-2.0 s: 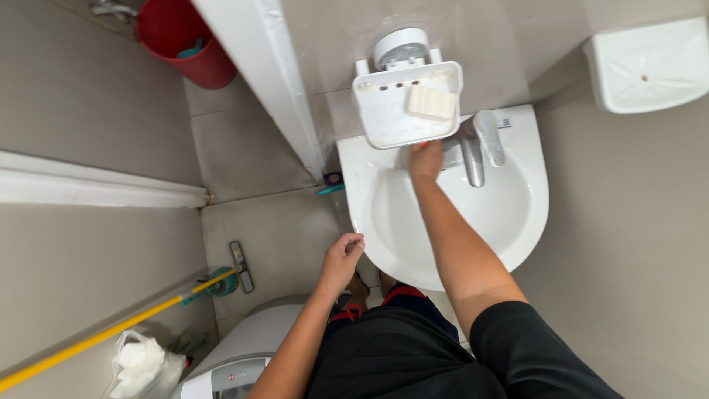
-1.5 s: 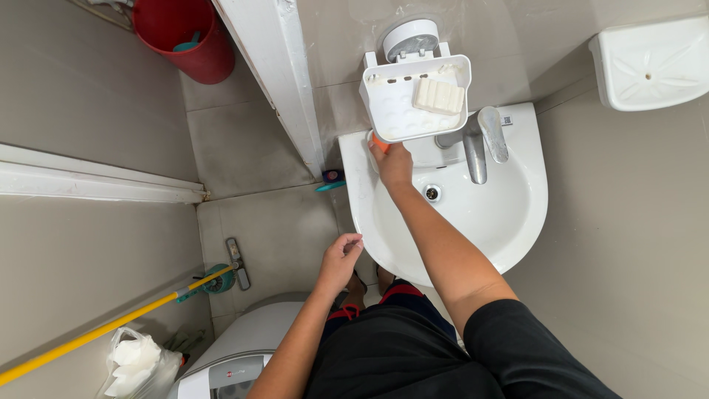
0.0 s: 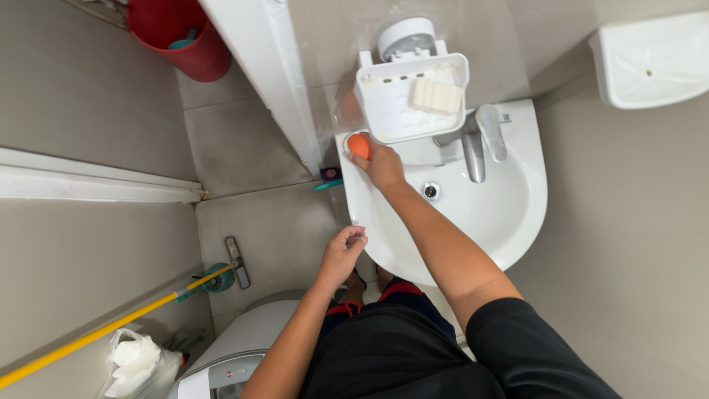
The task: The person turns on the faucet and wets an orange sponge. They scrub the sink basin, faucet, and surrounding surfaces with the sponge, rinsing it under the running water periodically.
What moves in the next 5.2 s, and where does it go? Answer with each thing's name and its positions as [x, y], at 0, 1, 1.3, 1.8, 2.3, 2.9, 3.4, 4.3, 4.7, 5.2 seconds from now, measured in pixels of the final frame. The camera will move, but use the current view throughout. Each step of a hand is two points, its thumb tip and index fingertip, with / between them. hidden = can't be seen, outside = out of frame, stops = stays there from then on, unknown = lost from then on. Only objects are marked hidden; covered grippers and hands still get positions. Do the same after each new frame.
orange-handled scrub brush: [358, 146] [419, 150] [393, 155] [410, 144] [356, 153] [423, 143] [408, 144] [363, 150] [420, 148] [410, 163]
left hand: [365, 238]/[365, 231] [379, 225]/[379, 220] [379, 232]/[378, 225] [373, 232]/[372, 225] [370, 234]/[369, 227] [375, 232]/[374, 225] [373, 233]/[372, 225] [370, 233]/[369, 226] [376, 234]/[374, 226] [385, 222]/[384, 215]
right hand: [349, 157]/[364, 141] [410, 155]/[424, 142] [387, 162]/[401, 146] [402, 144]/[417, 135] [350, 160]/[366, 142] [411, 140]/[429, 134] [398, 139]/[416, 136] [353, 155]/[372, 152] [410, 146]/[427, 139] [402, 166]/[420, 156]

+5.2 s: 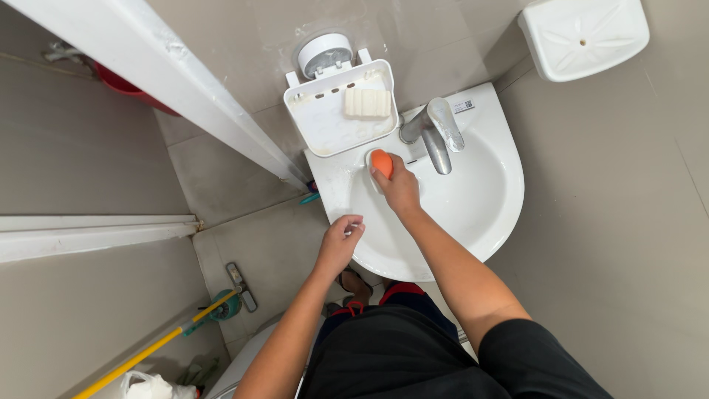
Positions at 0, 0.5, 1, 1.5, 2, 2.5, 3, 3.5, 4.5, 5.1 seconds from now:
orange-handled scrub brush: [380, 164] [395, 170] [401, 170] [405, 176] [399, 170] [390, 156] [390, 135] [388, 164] [389, 155] [389, 136]
left hand: [363, 227]/[362, 220] [383, 150]/[377, 139] [380, 132]/[398, 113] [389, 127]/[391, 122] [365, 136]/[370, 123] [363, 135]/[356, 116] [371, 228]/[367, 212] [370, 246]/[368, 232] stops
right hand: [372, 169]/[389, 155] [384, 174]/[400, 168] [390, 172]/[405, 166] [396, 179]/[409, 174] [388, 174]/[403, 166] [381, 162]/[397, 152] [380, 136]/[397, 131] [379, 167]/[397, 157] [381, 158]/[397, 149] [380, 139]/[398, 131]

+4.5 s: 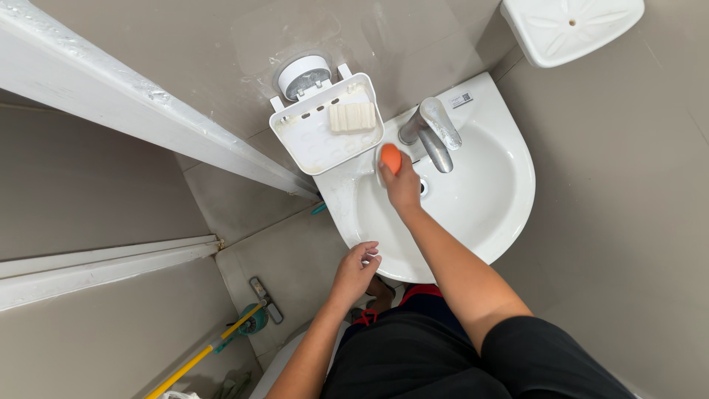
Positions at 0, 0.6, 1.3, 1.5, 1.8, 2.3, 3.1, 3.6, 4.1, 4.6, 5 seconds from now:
orange-handled scrub brush: [390, 158] [388, 140] [392, 162] [393, 167] [390, 155] [387, 161] [386, 148] [386, 141] [387, 163] [385, 137] [388, 131]
left hand: [378, 257]/[377, 243] [382, 256]/[380, 241] [390, 225]/[386, 210] [386, 222]/[384, 208] [370, 226]/[371, 210] [357, 221]/[361, 206] [348, 219]/[355, 207] [335, 218]/[344, 207] [342, 219]/[352, 208] [342, 217]/[350, 206] [337, 220]/[345, 209]
right hand: [381, 163]/[397, 152] [378, 144]/[396, 134] [384, 170]/[399, 153] [385, 174]/[401, 159] [382, 158]/[401, 147] [380, 164]/[400, 154] [376, 152]/[397, 146] [376, 145]/[398, 139] [376, 165]/[398, 158] [373, 137]/[396, 139] [375, 133]/[398, 134]

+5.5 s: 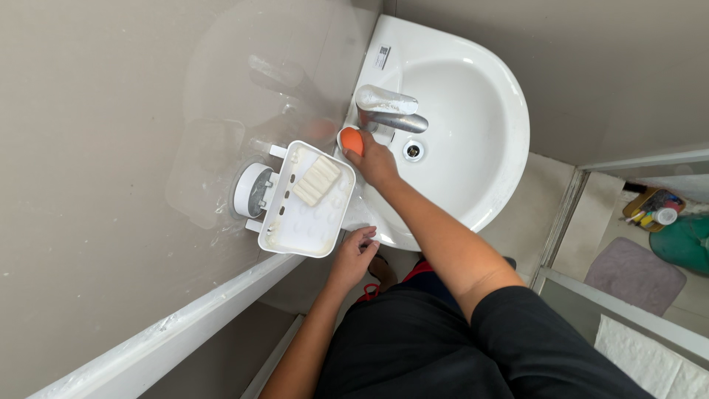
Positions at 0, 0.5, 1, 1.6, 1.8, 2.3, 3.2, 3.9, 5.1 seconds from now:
orange-handled scrub brush: [351, 141] [359, 150] [356, 149] [367, 149] [375, 152] [388, 142] [384, 139] [390, 140] [379, 149]
right hand: [343, 152]/[358, 131] [354, 160]/[367, 139] [358, 165]/[358, 135] [364, 163]/[373, 138] [372, 164]/[383, 141] [385, 137]/[386, 140] [388, 122]/[387, 136] [388, 130]/[391, 138] [374, 154]/[386, 142]

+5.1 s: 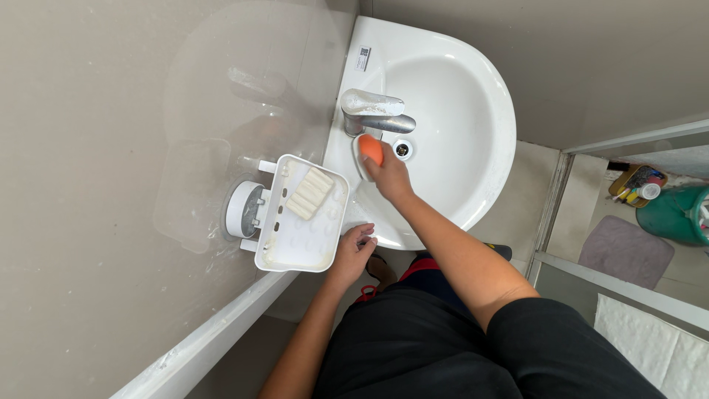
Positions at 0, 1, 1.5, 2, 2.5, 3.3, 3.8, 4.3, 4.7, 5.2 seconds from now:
orange-handled scrub brush: [369, 151] [339, 146] [342, 148] [358, 151] [381, 144] [363, 151] [347, 148] [361, 168] [360, 177] [347, 143]
left hand: [374, 241]/[372, 225] [374, 241]/[372, 225] [370, 243]/[368, 227] [374, 242]/[372, 226] [370, 241]/[368, 225] [375, 242]/[373, 226] [367, 251]/[364, 235] [370, 259]/[367, 243] [368, 261]/[365, 245] [365, 264]/[362, 248]
right hand: [364, 157]/[375, 143] [335, 160]/[348, 136] [339, 161]/[348, 137] [356, 164]/[363, 141] [379, 151]/[384, 140] [361, 160]/[369, 141] [349, 160]/[357, 138] [350, 178]/[360, 158] [349, 184]/[360, 165] [345, 155]/[356, 137]

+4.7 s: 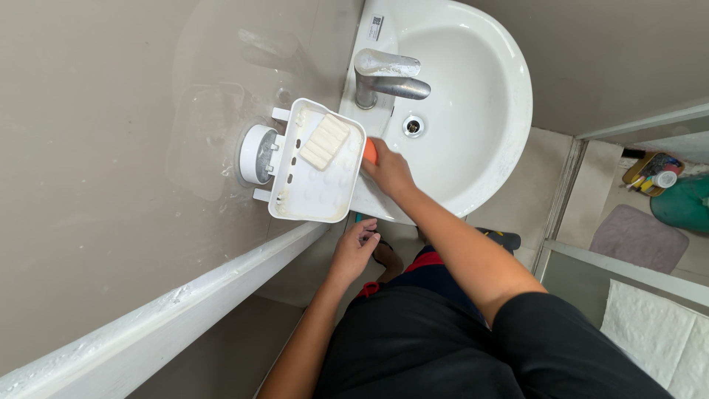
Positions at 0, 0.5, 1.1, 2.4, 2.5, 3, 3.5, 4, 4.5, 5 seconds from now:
orange-handled scrub brush: [370, 151] [357, 116] [356, 127] [431, 134] [441, 136] [470, 113] [457, 101] [429, 72] [379, 55] [368, 68]
left hand: [377, 236]/[375, 221] [374, 238]/[372, 223] [377, 238]/[374, 222] [420, 177]/[405, 166] [423, 174]/[409, 163] [442, 160]/[419, 155] [467, 143]/[446, 141] [459, 129]/[438, 131] [482, 120]/[461, 124] [481, 114]/[461, 120]
right hand: [360, 157]/[370, 139] [356, 129]/[367, 111] [354, 135]/[365, 116] [437, 151]/[434, 125] [443, 149]/[440, 121] [474, 125]/[467, 108] [462, 107]/[453, 94] [430, 75]/[421, 68] [386, 68]/[365, 42] [380, 78]/[354, 54]

